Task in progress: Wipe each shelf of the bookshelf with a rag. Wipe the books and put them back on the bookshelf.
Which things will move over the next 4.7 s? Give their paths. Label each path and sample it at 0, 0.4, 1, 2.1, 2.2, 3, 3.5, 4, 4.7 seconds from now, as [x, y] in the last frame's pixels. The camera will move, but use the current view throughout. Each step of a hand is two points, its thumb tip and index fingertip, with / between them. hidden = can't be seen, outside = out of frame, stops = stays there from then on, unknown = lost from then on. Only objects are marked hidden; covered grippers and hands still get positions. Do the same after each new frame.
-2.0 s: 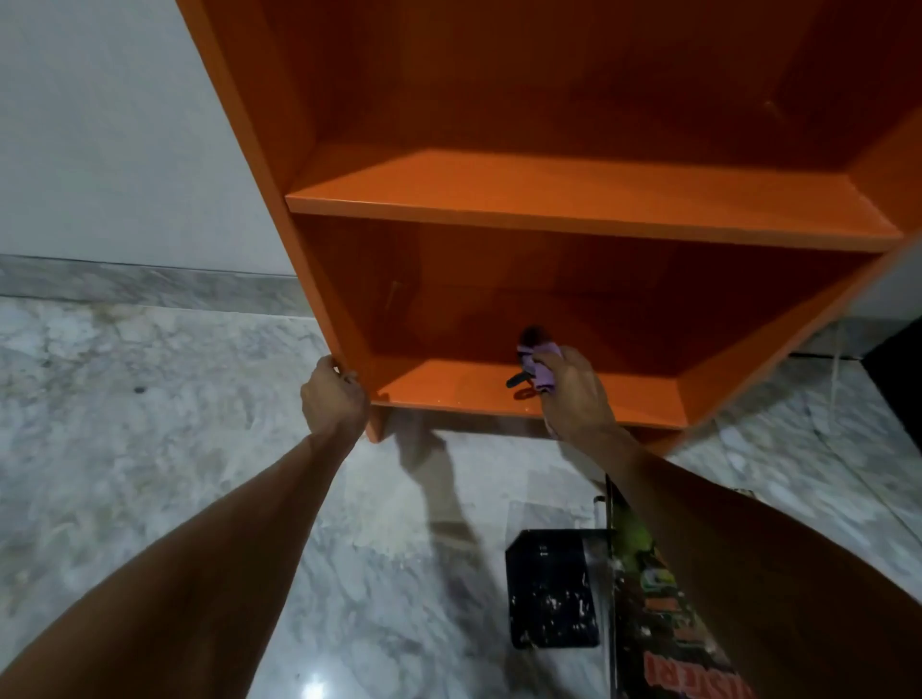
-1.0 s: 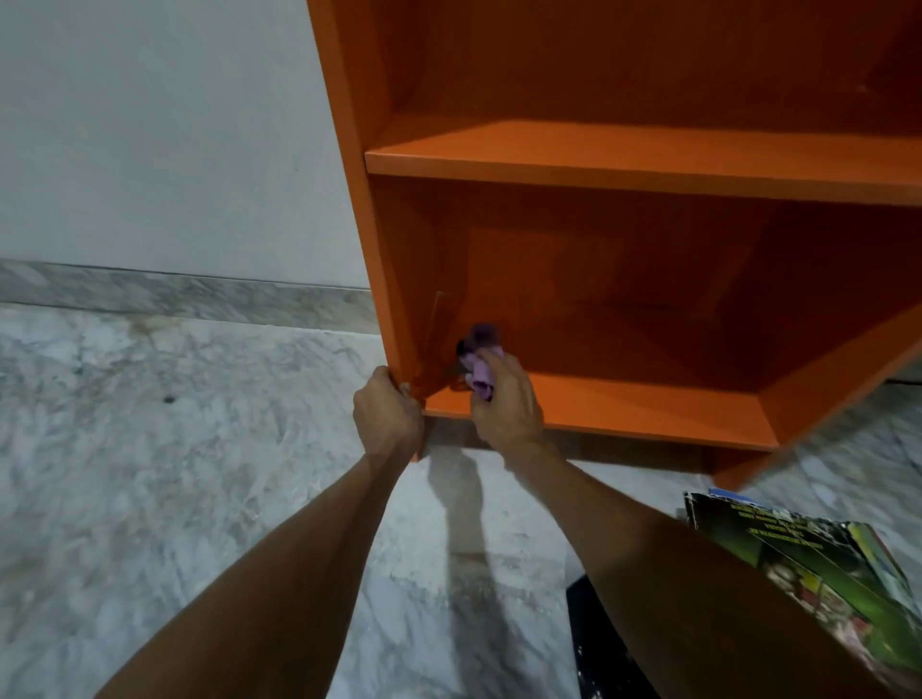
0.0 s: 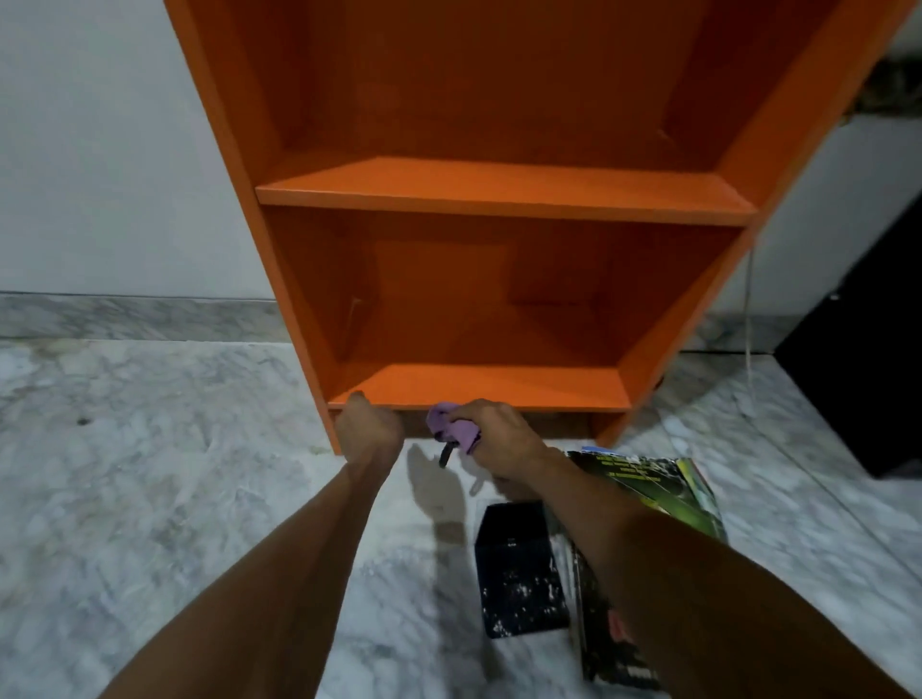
purple rag: [452, 428] [598, 449] [684, 541] [725, 423] [768, 413] [836, 388] [791, 449] [708, 400] [905, 548]
Misteri magazines: [655, 519] [655, 519] [656, 581] [708, 536] [703, 524] [726, 497] [731, 474] [770, 498] [715, 425]
left hand: [379, 406]/[374, 408] [531, 464]/[526, 467] [639, 657]/[610, 647] [657, 582]/[677, 524] [648, 567]/[673, 509] [666, 534]/[689, 478] [678, 531]/[703, 461] [697, 537]/[716, 481] [652, 488]/[668, 428]
right hand: [478, 435]/[451, 420] [631, 469]/[595, 433] [697, 561]/[672, 538] [726, 463]/[710, 408] [766, 443]/[755, 393] [806, 433]/[827, 358] [765, 497]/[780, 431] [708, 453]/[713, 383] [921, 458]/[833, 476]

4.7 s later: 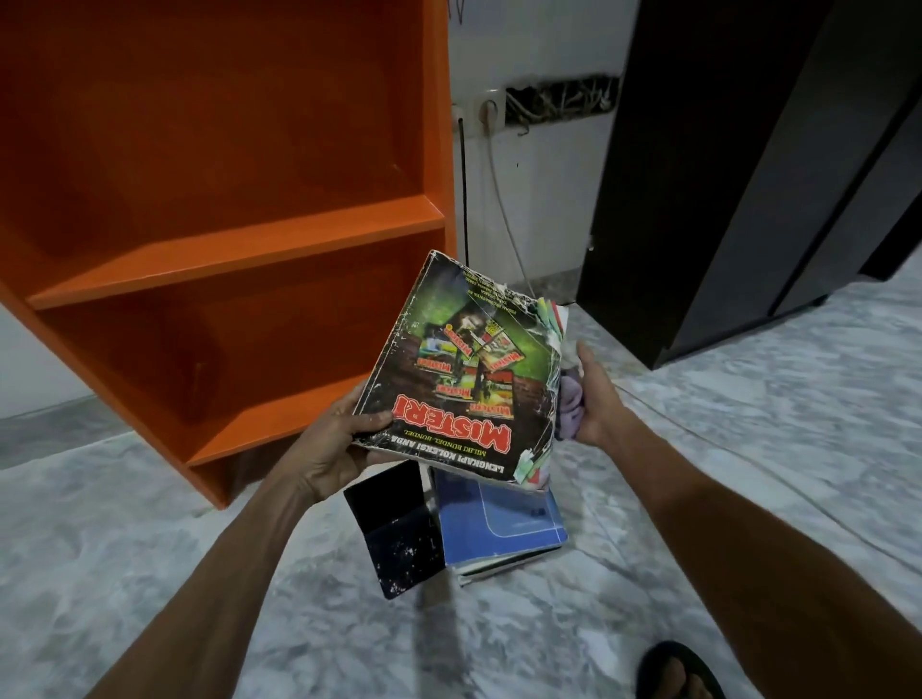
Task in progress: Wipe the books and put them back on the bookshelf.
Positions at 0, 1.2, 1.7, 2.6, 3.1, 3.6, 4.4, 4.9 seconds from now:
purple rag: [569, 404] [485, 328] [531, 414] [497, 375] [479, 369] [497, 246] [171, 191] hidden
Misteri magazines: [464, 369] [424, 397] [423, 401] [408, 358] [389, 278] [358, 241] [202, 143] [119, 130]
left hand: [396, 422]/[399, 380] [407, 405]/[408, 386] [403, 404]/[406, 381] [394, 375]/[396, 351] [346, 289]/[340, 258] [29, 11]/[214, 150] [90, 76]/[115, 104] outside/[13, 104]
right hand: [565, 347]/[523, 375] [481, 350]/[470, 331] [523, 368]/[519, 377] [511, 357]/[496, 372] [450, 276]/[433, 318] [388, 168]/[389, 209] [57, 244]/[186, 226] [115, 258]/[136, 236]

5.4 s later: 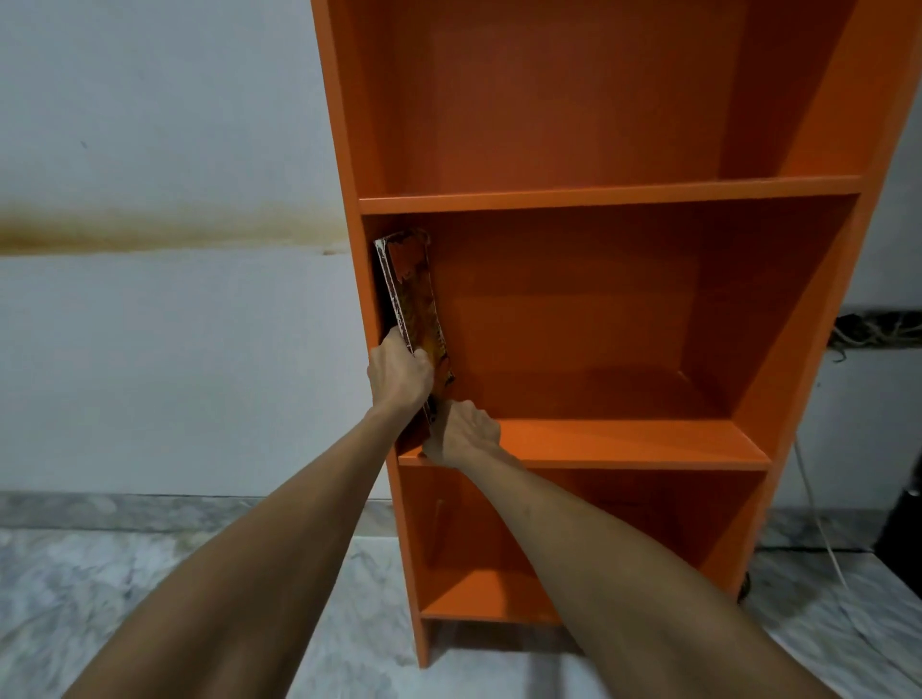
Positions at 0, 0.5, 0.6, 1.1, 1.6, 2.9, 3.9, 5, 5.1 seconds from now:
purple rag: hidden hidden hidden [469, 433] [661, 529] outside [883, 549] [830, 579] [891, 582]
Misteri magazines: [416, 320] [418, 332] [417, 333] [419, 332] [437, 350] stops
left hand: [414, 344]/[406, 330] [419, 348]/[408, 360] [420, 349]/[409, 363] [424, 363]/[415, 377] [570, 503]/[526, 490] outside outside/[735, 670] outside/[691, 652] outside/[686, 662]
right hand: [434, 438]/[440, 430] [435, 445]/[440, 432] [435, 445]/[446, 429] [470, 443]/[470, 429] [654, 536]/[666, 536] outside [897, 598]/[859, 548] [847, 652]/[821, 595] [907, 636]/[882, 588]

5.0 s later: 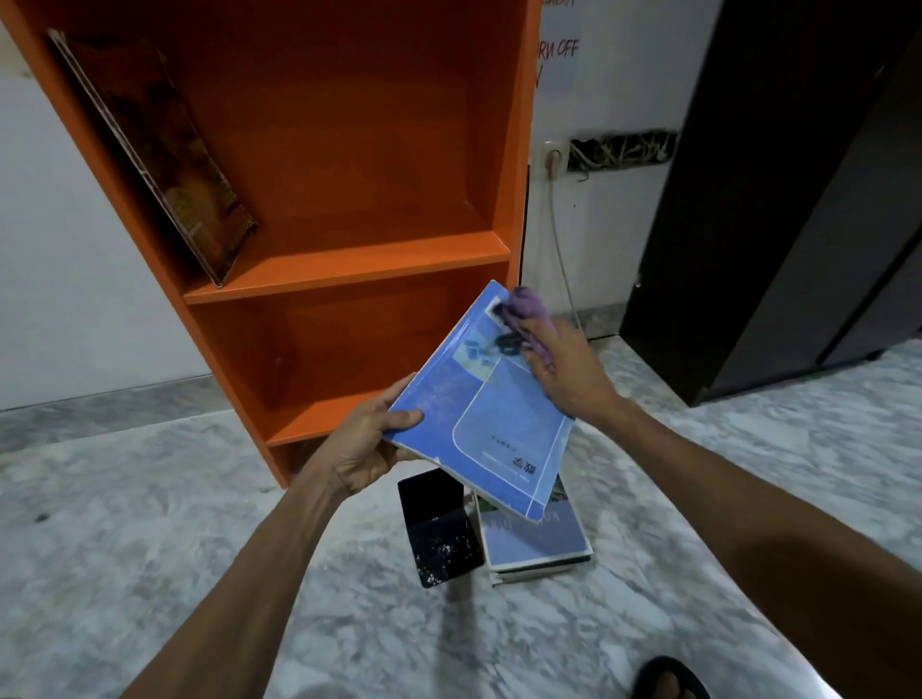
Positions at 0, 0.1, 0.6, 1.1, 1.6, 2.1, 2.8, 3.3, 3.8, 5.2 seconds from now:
purple rag: [526, 314] [564, 311] [559, 398] [462, 360] [458, 314] [454, 310] [556, 313] [561, 316] [510, 314] [275, 214]
blue textbook: [487, 404] [489, 404] [489, 357] [430, 393] [474, 389] [480, 388] [444, 361] [411, 309] [412, 260] [257, 173]
left hand: [423, 412]/[427, 373] [421, 418]/[425, 381] [418, 381]/[422, 359] [421, 380]/[435, 382] [447, 392]/[456, 369] [445, 360]/[459, 353] [400, 338]/[410, 327] [364, 291]/[378, 280] [301, 210]/[353, 228] [216, 117]/[221, 142]
right hand: [532, 356]/[522, 327] [567, 340]/[562, 318] [524, 339]/[518, 339] [491, 406]/[458, 374] [460, 340]/[451, 318] [453, 338]/[446, 323] [548, 340]/[543, 322] [551, 326]/[547, 328] [466, 242]/[457, 261] [264, 235]/[282, 222]

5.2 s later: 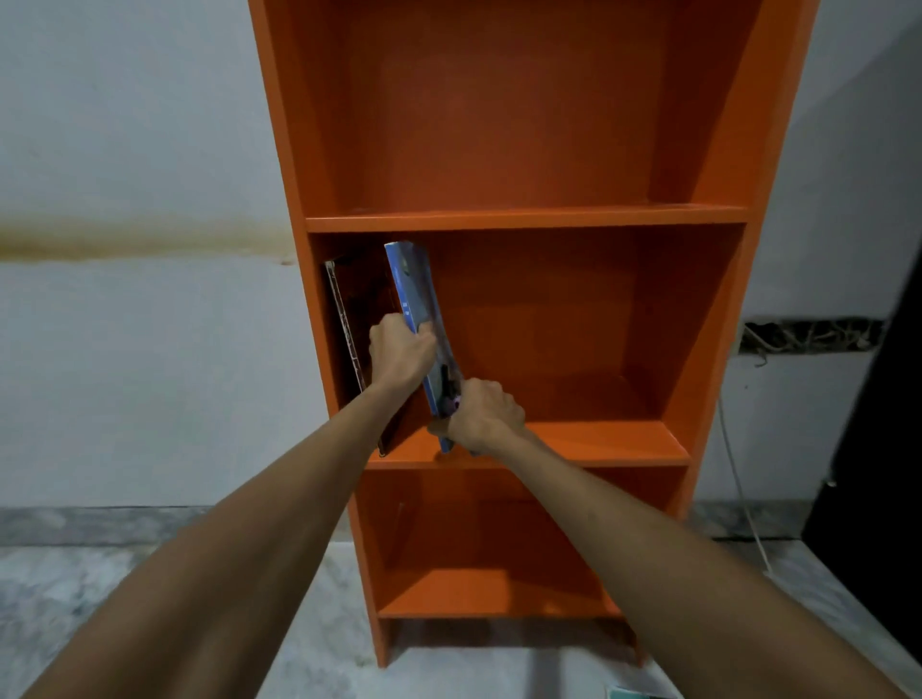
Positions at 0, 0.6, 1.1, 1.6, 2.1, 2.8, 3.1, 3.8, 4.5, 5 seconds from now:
purple rag: [452, 402] hidden hidden hidden [626, 531] outside outside outside [672, 637] [743, 537]
blue textbook: [425, 334] [391, 335] [379, 339] [379, 344] [394, 364] stops
"kolam hias" book with garden photo: [634, 693] [634, 693] [634, 693] [634, 693] [634, 693] outside outside outside [730, 688] [681, 678]
left hand: [425, 322]/[426, 343] [376, 335]/[367, 323] [370, 325]/[338, 264] [380, 332]/[331, 272] [560, 506]/[541, 485] outside outside outside outside outside/[645, 684]
right hand: [440, 422]/[456, 409] [382, 420]/[400, 412] [384, 429]/[406, 414] [413, 435]/[423, 419] [612, 538]/[629, 542] outside outside outside outside/[654, 628] [737, 552]/[724, 516]

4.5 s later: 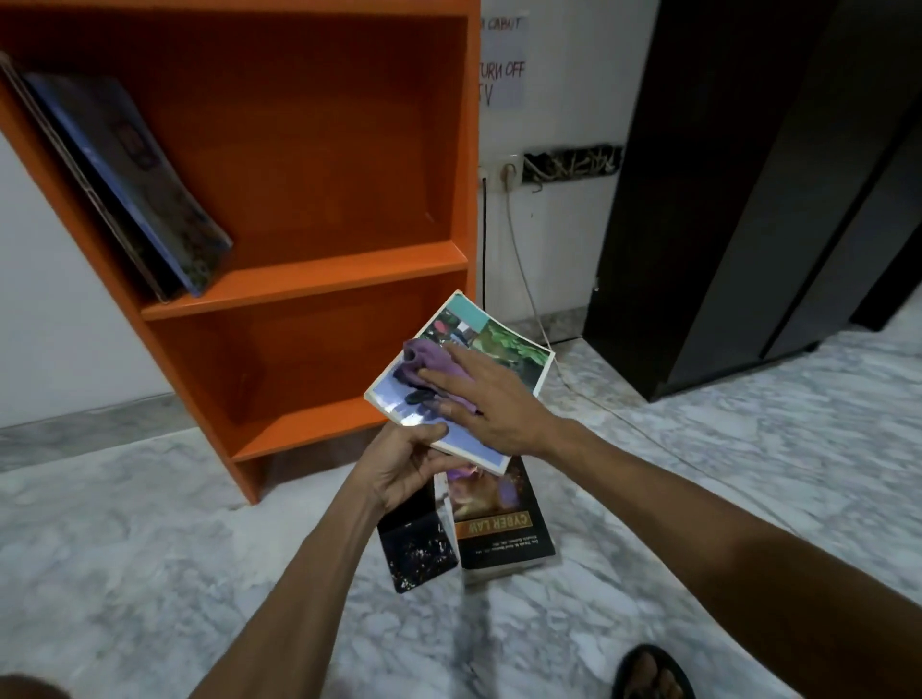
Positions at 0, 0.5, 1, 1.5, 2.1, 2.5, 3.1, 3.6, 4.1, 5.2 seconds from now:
purple rag: [431, 366] [484, 295] [484, 313] [376, 352] [493, 388] [467, 370] [419, 340] [410, 298] [331, 301] [390, 266]
"kolam hias" book with garden photo: [461, 379] [440, 391] [426, 389] [417, 371] [399, 346] [413, 323] [370, 379] [402, 397] [412, 369] [378, 363]
left hand: [448, 431]/[453, 407] [416, 424]/[419, 404] [388, 429]/[392, 400] [383, 417]/[392, 389] [358, 391]/[354, 362] [318, 333]/[346, 376] [344, 397]/[343, 376] [371, 403]/[374, 373] [349, 345]/[370, 348] [345, 349]/[348, 330]
right hand: [436, 399]/[422, 367] [480, 306]/[473, 284] [484, 331]/[478, 305] [387, 381]/[368, 347] [488, 323]/[449, 347] [424, 328]/[429, 321] [405, 362]/[401, 324] [412, 317]/[398, 296] [347, 324]/[334, 310] [388, 289]/[384, 276]

